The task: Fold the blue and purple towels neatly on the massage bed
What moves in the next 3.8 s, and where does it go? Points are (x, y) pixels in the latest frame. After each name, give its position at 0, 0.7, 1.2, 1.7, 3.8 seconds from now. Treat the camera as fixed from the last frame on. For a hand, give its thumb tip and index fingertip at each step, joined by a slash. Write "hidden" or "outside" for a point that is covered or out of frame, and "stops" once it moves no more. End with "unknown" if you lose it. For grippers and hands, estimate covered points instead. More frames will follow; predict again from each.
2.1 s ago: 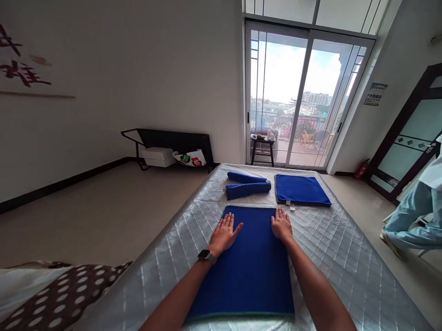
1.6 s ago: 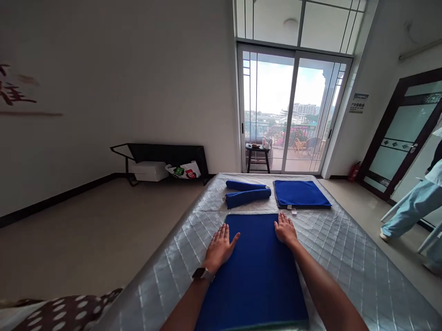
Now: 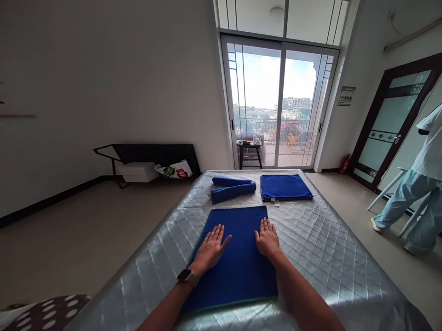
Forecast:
left hand: (228, 238)/(224, 228) (217, 240)/(208, 230) (221, 239)/(215, 229) (241, 249)/(238, 236) (198, 272)/(200, 255)
right hand: (255, 230)/(262, 219) (258, 236)/(265, 225) (257, 247)/(263, 232) (257, 247)/(263, 233) (257, 268)/(265, 249)

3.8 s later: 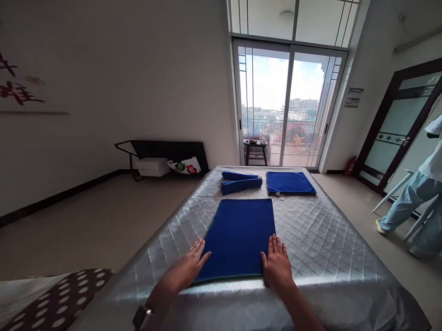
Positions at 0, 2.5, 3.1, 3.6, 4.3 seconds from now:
blue towel with green trim: (240, 235) (240, 235) (247, 234) (264, 225) (305, 227)
right hand: (262, 250)/(269, 236) (270, 200)/(269, 200) (278, 194)/(276, 195) (310, 189)/(306, 189) (361, 185)/(358, 184)

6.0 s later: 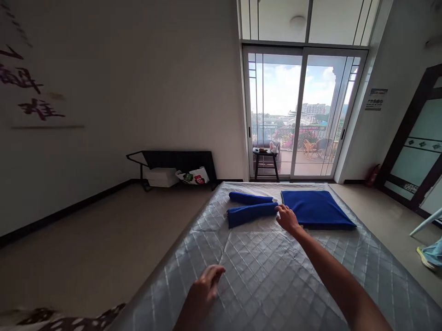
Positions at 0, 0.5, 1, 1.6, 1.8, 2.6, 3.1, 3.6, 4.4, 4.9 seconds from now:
blue towel with white tag: (252, 213) (248, 222) (296, 295) (305, 301) (306, 303) (312, 306) outside outside outside (285, 312)
left hand: (219, 273)/(225, 275) (214, 271)/(222, 263) (258, 309)/(265, 285) (268, 328)/(276, 315) (269, 328)/(276, 326) (256, 312)/(264, 311) (225, 294)/(227, 291) (133, 330)/(158, 307) outside (166, 243)/(171, 235)
right hand: (279, 216)/(274, 209) (274, 228)/(269, 221) (334, 280)/(320, 268) outside outside/(289, 328) outside/(306, 326) outside unknown

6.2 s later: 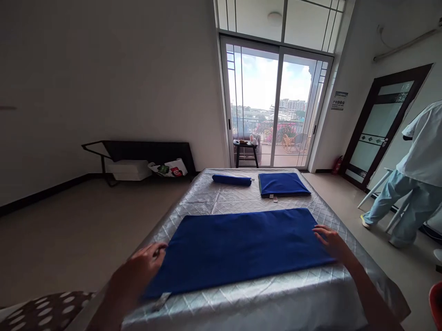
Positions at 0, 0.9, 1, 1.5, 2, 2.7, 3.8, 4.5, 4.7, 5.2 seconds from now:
right hand: (315, 232)/(309, 231) (294, 213)/(296, 206) (295, 212)/(299, 206) (249, 222)/(253, 213) (299, 214)/(304, 208) (256, 230)/(260, 218) (251, 243)/(256, 228) (312, 238)/(317, 228) (301, 231)/(306, 222) (264, 235)/(269, 223)

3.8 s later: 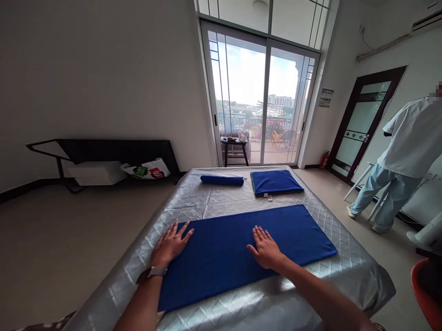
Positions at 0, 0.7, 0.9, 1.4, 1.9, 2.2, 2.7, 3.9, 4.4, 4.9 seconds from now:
right hand: (249, 245)/(253, 228) (308, 234)/(312, 223) (298, 228)/(301, 218) (262, 235)/(266, 222) (294, 218)/(297, 210) (246, 226)/(248, 215) (296, 210)/(299, 203) (301, 205)/(300, 201) (299, 204)/(298, 205) (302, 201)/(299, 200)

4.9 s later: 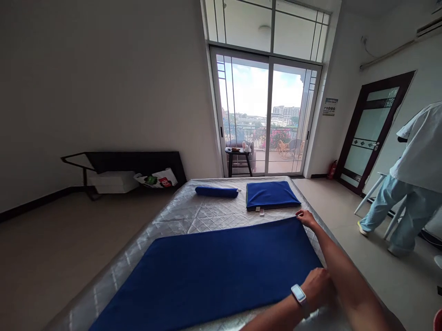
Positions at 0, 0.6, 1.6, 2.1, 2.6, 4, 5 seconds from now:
blue towel with white tag: (221, 271) (223, 271) (220, 276) (210, 274) (203, 288) (197, 253) (218, 257)
right hand: (298, 217)/(294, 215) (296, 218)/(293, 218) (289, 207)/(290, 210) (199, 213)/(194, 214) (176, 237)/(172, 236) (249, 191)/(248, 188) (282, 200)/(279, 197)

